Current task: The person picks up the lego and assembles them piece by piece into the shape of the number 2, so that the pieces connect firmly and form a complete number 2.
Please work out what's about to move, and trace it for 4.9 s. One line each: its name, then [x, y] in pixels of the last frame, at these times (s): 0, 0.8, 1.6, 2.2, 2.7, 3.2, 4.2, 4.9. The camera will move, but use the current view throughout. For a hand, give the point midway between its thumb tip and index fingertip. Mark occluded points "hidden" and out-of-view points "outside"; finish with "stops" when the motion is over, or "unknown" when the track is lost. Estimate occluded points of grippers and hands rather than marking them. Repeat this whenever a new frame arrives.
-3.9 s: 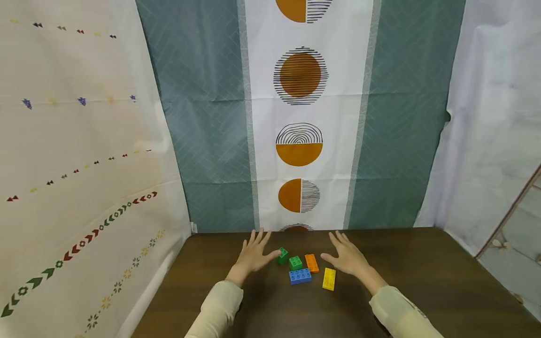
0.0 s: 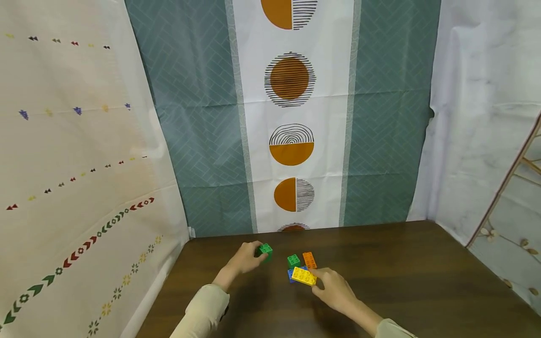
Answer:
yellow flat lego brick: [304, 276] [305, 298] [303, 297] [301, 298] [302, 299] stops
green square lego brick: [265, 251] [283, 282] [285, 289] [284, 286] [293, 288] [296, 290] stops
left hand: [264, 252] [283, 284] [285, 291] [285, 287] [292, 289] [295, 291] [296, 295] [297, 296]
right hand: [308, 280] [310, 300] stops

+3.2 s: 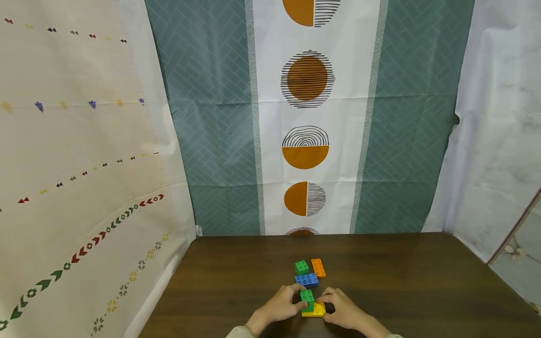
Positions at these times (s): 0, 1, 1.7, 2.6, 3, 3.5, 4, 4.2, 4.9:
right hand: [316, 313] [316, 312] [317, 311] [316, 312] [317, 312] [317, 311] [317, 312] [318, 311] [321, 278]

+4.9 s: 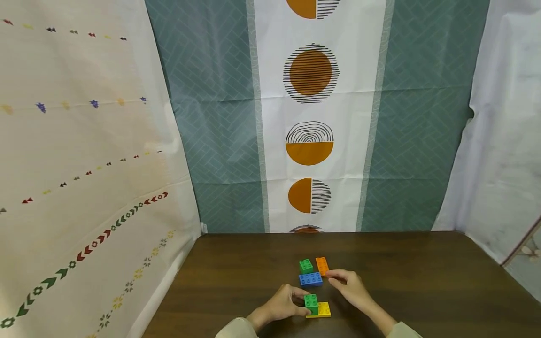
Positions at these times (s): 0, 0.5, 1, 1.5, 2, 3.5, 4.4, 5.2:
blue rectangular lego brick: [310, 279] [310, 279] [309, 280] [309, 279] [308, 280] [316, 289] [315, 296] [316, 297]
right hand: [324, 278] [311, 273] [303, 282] [303, 282] [302, 282] [307, 289] [306, 296] [307, 297]

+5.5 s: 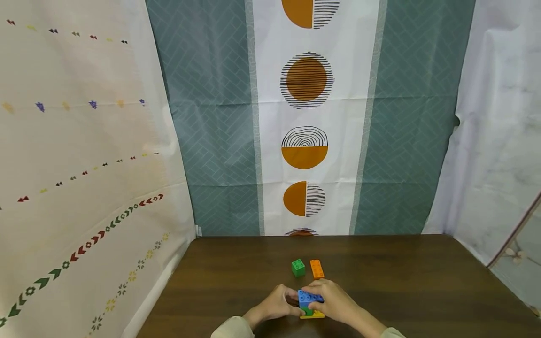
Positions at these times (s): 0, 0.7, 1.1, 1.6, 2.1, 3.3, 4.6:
right hand: [302, 299] [301, 300] [300, 299] [300, 299] [302, 301] [301, 301] [305, 280]

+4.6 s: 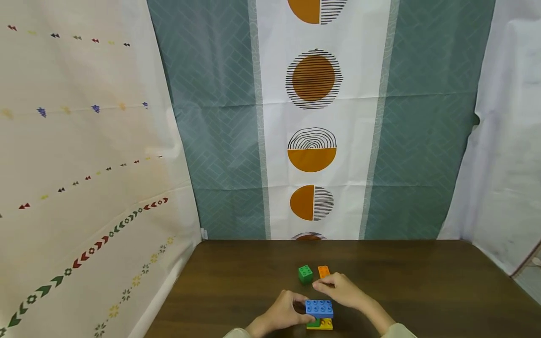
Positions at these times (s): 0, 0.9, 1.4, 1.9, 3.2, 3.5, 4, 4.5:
green square lego brick: [305, 274] [305, 274] [306, 275] [313, 275] [326, 293] [327, 297] stops
right hand: [312, 289] [304, 272] [303, 276] [310, 278] [322, 296] stops

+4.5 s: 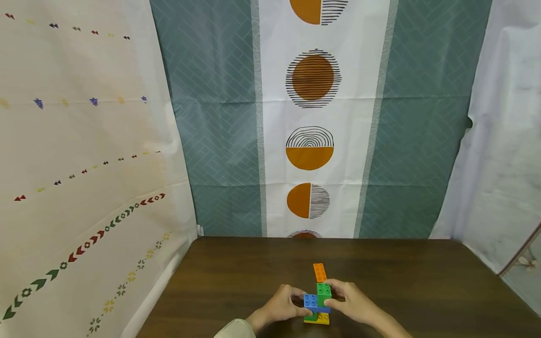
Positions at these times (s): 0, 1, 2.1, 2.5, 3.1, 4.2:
right hand: [320, 294] [319, 298] [321, 298] [320, 297] [321, 294] [338, 274]

